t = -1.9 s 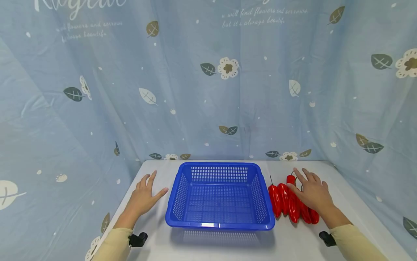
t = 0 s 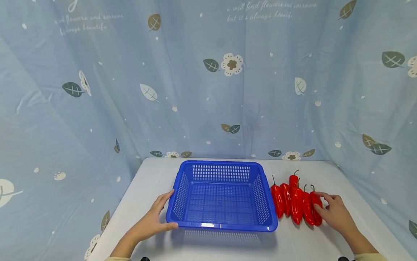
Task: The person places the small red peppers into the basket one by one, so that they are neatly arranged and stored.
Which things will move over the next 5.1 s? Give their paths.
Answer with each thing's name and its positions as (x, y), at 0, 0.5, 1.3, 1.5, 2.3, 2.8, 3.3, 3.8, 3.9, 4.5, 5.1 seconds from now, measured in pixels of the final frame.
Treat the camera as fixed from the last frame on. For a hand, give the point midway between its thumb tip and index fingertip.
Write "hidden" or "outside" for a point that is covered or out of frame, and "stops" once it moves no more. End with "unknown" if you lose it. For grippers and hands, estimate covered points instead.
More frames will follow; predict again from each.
small red pepper: (317, 207) (317, 208) (318, 208) (317, 207) (312, 202) (311, 199) (306, 198) (300, 199) (299, 199) (291, 198) (283, 195)
right hand: (318, 204) (316, 205) (317, 205) (316, 205) (312, 199) (311, 197) (306, 196) (298, 197) (297, 196) (289, 197) (282, 195)

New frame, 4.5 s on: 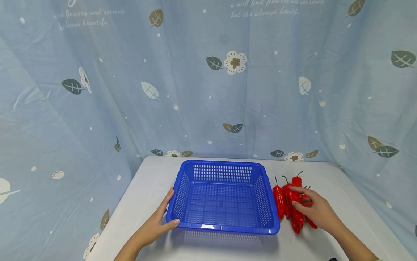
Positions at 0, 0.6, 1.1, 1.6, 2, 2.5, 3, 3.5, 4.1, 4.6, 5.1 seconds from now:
small red pepper: (294, 201) (287, 198) (279, 194) (269, 194) (261, 191) (254, 187) (247, 181) (241, 178) (232, 184) (227, 187) (220, 194)
right hand: (292, 199) (284, 197) (276, 191) (265, 189) (258, 185) (250, 182) (243, 176) (236, 173) (226, 180) (220, 184) (213, 189)

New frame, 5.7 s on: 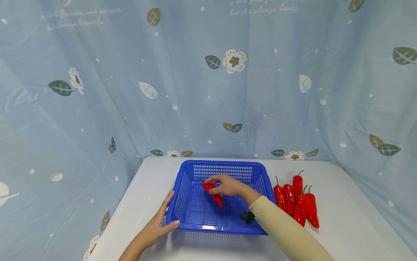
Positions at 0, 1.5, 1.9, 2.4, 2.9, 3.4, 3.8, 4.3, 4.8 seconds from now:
small red pepper: (213, 194) (196, 204) (194, 205) stops
right hand: (205, 191) (194, 200) (194, 200) (195, 199) (199, 197) (202, 196) (204, 198) (208, 196) (216, 192)

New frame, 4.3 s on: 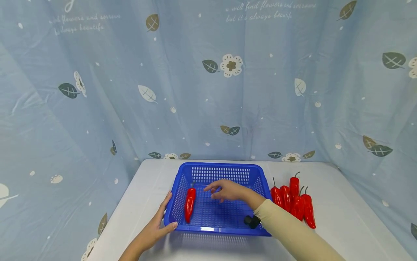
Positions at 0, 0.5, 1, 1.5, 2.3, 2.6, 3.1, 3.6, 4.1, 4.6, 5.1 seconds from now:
right hand: (206, 198) (214, 193) (219, 191) (226, 187) (238, 185) (244, 183) (251, 182) (257, 182) (263, 184) (270, 187) (278, 191)

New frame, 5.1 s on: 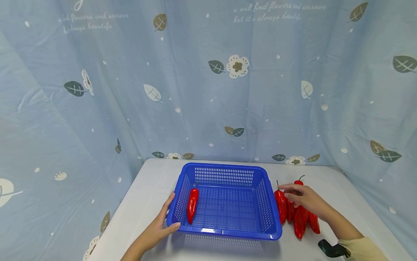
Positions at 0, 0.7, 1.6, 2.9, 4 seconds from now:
right hand: (282, 194) (292, 200) (311, 205) (318, 214) (316, 214)

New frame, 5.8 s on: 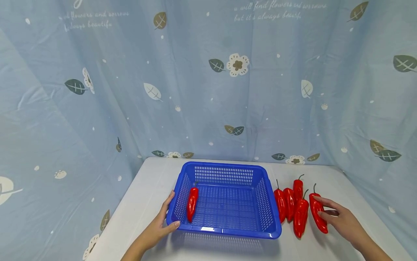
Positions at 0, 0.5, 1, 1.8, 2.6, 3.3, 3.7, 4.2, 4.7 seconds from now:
small red pepper: (318, 213) (314, 213) (305, 212) (295, 209) (285, 207) (275, 205) (269, 203) (260, 200) (253, 196)
right hand: (317, 208) (312, 207) (303, 206) (293, 203) (283, 201) (272, 200) (265, 197) (257, 194) (249, 191)

